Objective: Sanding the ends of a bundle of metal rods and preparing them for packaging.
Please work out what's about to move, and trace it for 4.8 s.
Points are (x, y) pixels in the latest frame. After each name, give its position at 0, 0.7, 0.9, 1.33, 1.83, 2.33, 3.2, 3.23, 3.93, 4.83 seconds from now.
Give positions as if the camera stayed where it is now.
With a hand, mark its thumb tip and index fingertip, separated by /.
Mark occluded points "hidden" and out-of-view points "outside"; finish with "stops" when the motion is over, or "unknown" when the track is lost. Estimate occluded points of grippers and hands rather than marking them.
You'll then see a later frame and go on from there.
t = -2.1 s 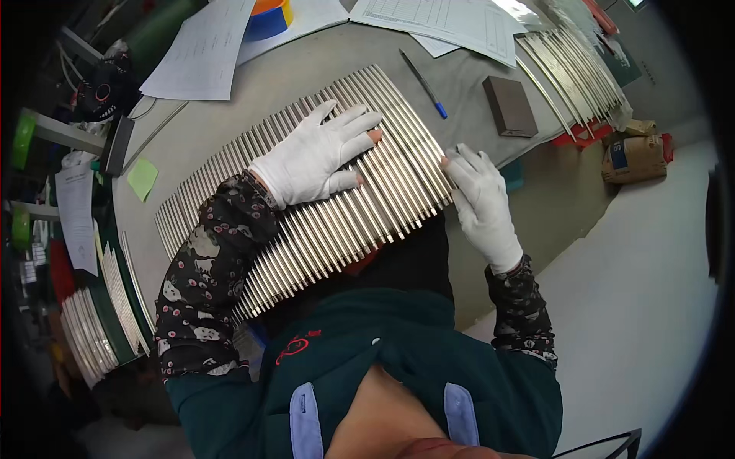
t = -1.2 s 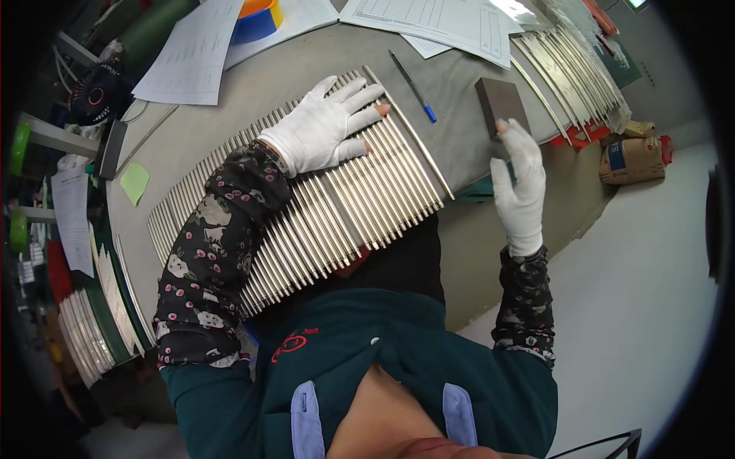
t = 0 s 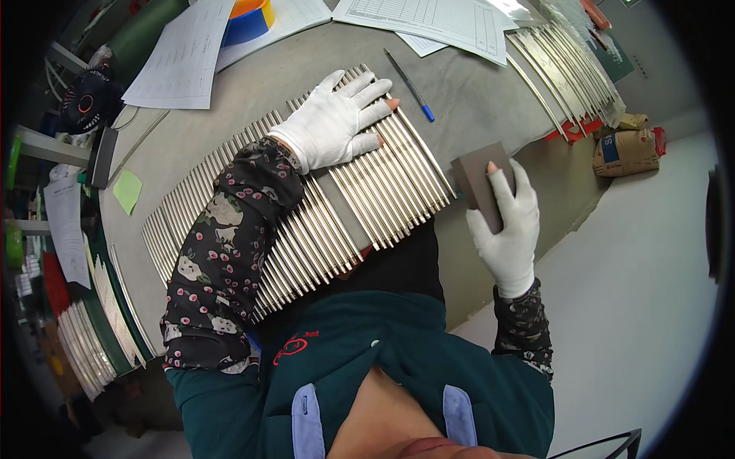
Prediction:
brown sanding block: (483, 184) (442, 176) (475, 235) (468, 226) (478, 230) (479, 228) (490, 237) (490, 237) (511, 209) (452, 236)
batch of shiny metal rods: (370, 176) (369, 177) (371, 175) (375, 171) (377, 171) (374, 172) (367, 159) stops
right hand: (473, 211)/(494, 168) (441, 208)/(443, 162) (472, 264)/(475, 224) (459, 259)/(467, 219) (468, 262)/(478, 221) (468, 261)/(481, 218) (476, 263)/(494, 226) (476, 262)/(494, 226) (489, 240)/(503, 202) (464, 257)/(469, 219)

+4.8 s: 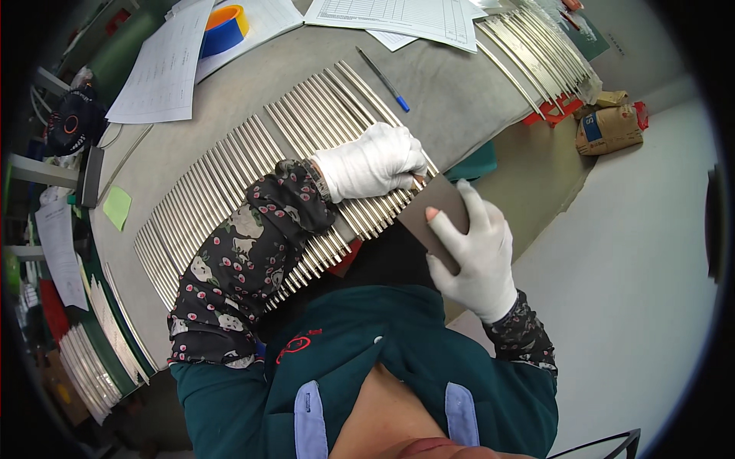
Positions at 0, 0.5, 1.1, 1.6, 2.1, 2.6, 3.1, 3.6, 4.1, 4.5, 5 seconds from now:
brown sanding block: (435, 219) (465, 198) (451, 213) (487, 209) (479, 203) (478, 203) (480, 202) (487, 184) (485, 183) (520, 184) (506, 196)
left hand: (410, 187)/(417, 175) (412, 187)/(415, 176) (396, 167)/(415, 135) (341, 154)/(355, 108) (396, 169)/(416, 139) (412, 173)/(413, 165) (418, 180)/(423, 172) (419, 183)/(423, 172) (417, 183)/(421, 172) (417, 184)/(421, 173) (358, 203)/(373, 138)
right hand: (451, 242)/(452, 202) (471, 224)/(479, 184) (451, 245)/(454, 206) (484, 233)/(491, 196) (476, 232)/(485, 193) (476, 233)/(485, 192) (473, 237)/(483, 194) (471, 221)/(475, 182) (473, 215)/(479, 180) (510, 208)/(523, 171) (499, 219)/(510, 183)

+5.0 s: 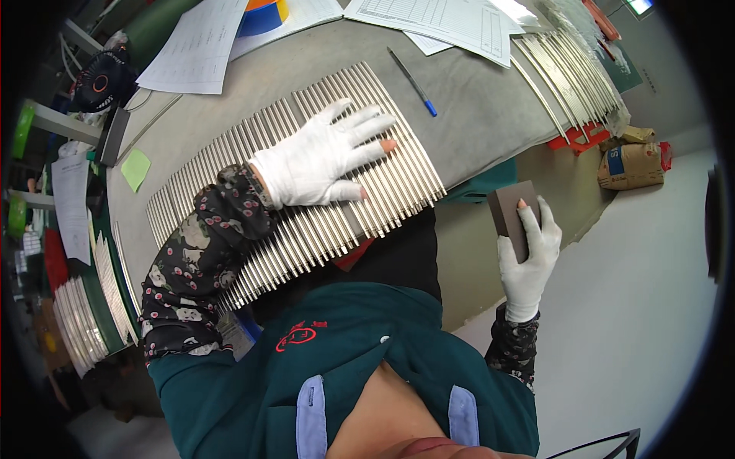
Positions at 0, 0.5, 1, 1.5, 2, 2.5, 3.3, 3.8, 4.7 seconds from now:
brown sanding block: (514, 217) (506, 211) (504, 213) (502, 212) (504, 215) (500, 214) (418, 233) (402, 228) (403, 232)
left hand: (367, 202)/(392, 141) (332, 159)/(344, 107) (349, 146)/(356, 101) (355, 145)/(371, 96) (355, 154)/(372, 110) (351, 155)/(369, 111) (351, 141)/(342, 86) (354, 143)/(338, 88) (344, 148)/(326, 91)
right hand: (505, 239)/(521, 204) (499, 234)/(514, 197) (497, 235)/(512, 199) (496, 235)/(511, 199) (496, 237)/(512, 200) (492, 236)/(506, 199) (414, 269)/(419, 221) (394, 249)/(394, 205) (404, 267)/(400, 220)

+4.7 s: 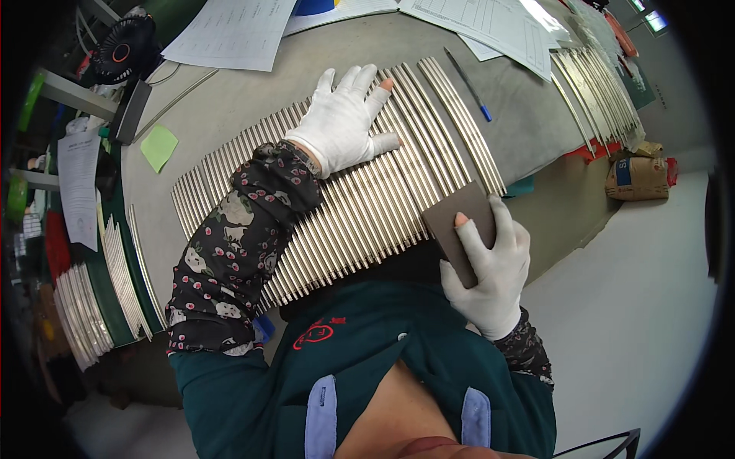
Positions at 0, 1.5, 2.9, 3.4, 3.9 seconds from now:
brown sanding block: (459, 228) (481, 239) (446, 182) (465, 232) (513, 241)
left hand: (397, 139)/(381, 79) (412, 129)/(396, 74) (415, 126)/(400, 74) (413, 128)/(398, 75) (404, 132)/(391, 78)
right hand: (454, 262)/(462, 216) (473, 271)/(485, 228) (442, 224)/(449, 180) (457, 254)/(462, 211) (497, 267)/(516, 226)

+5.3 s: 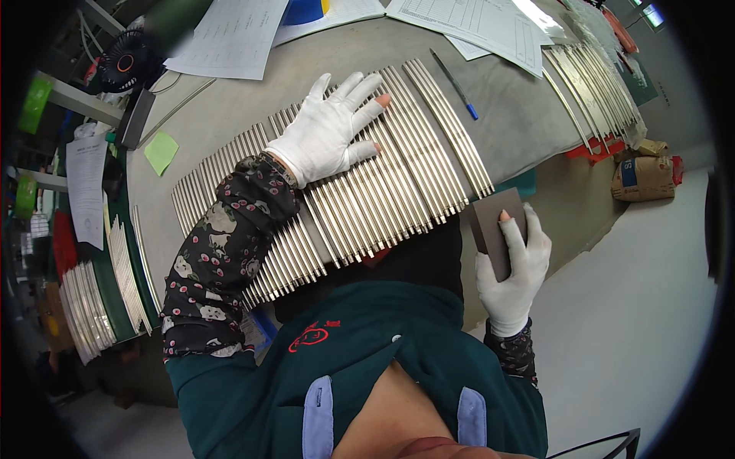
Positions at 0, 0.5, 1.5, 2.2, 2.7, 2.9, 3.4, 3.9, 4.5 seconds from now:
brown sanding block: (498, 229) (494, 227) (430, 181) (527, 233) (474, 237) (477, 234) (508, 230) (529, 198) (524, 106)
batch of shiny metal rods: (400, 161) (398, 160) (391, 162) (396, 160) (386, 159) (388, 159) (379, 159) stops
left hand: (377, 147)/(384, 97) (375, 172)/(392, 119) (375, 168)/(389, 117) (453, 166)/(464, 120) (360, 184)/(378, 120) (330, 183)/(340, 116) (356, 169)/(359, 110) (392, 256)/(411, 198) (233, 246)/(216, 198)
right hand: (486, 257)/(505, 216) (482, 255)/(501, 214) (428, 213)/(430, 170) (515, 258)/(537, 220) (467, 267)/(482, 225) (469, 263)/(483, 223) (500, 255)/(515, 216) (517, 224)/(536, 180) (522, 111)/(545, 88)

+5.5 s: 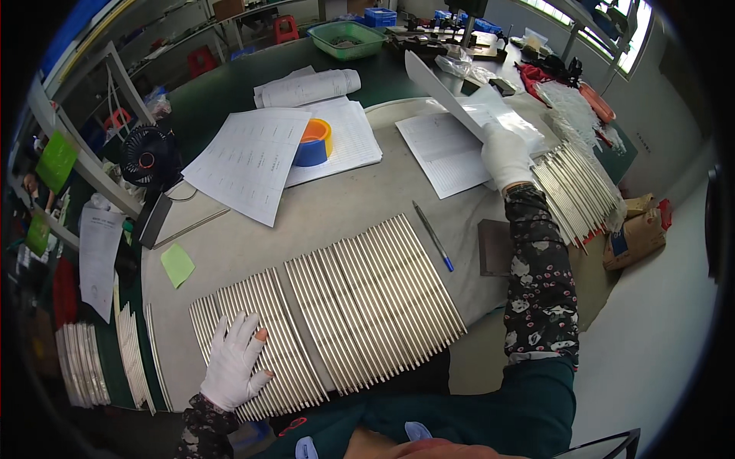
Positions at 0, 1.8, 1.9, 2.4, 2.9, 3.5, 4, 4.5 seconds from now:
batch of shiny metal rods: (257, 344) (257, 344) (257, 344) (257, 344) (267, 345) (286, 345) (296, 368) (289, 372)
printed table form sheets: (446, 96) (404, 130) stops
clear plastic bag: (503, 118) (501, 127) (507, 128) (475, 122) (409, 241) stops
left hand: (278, 376)/(266, 326) (275, 373)/(261, 332) (275, 373)/(262, 332) (264, 362)/(253, 324) (230, 314)/(222, 285) (249, 301)/(238, 273) (253, 326)/(236, 294) (258, 405)/(274, 379)
right hand: (490, 140)/(486, 137) (494, 161)/(495, 157) (498, 161)/(499, 157) (523, 148)/(522, 138) (332, 323)/(311, 293) (258, 303)/(264, 259) (270, 333)/(270, 288) (358, 410)/(345, 400)

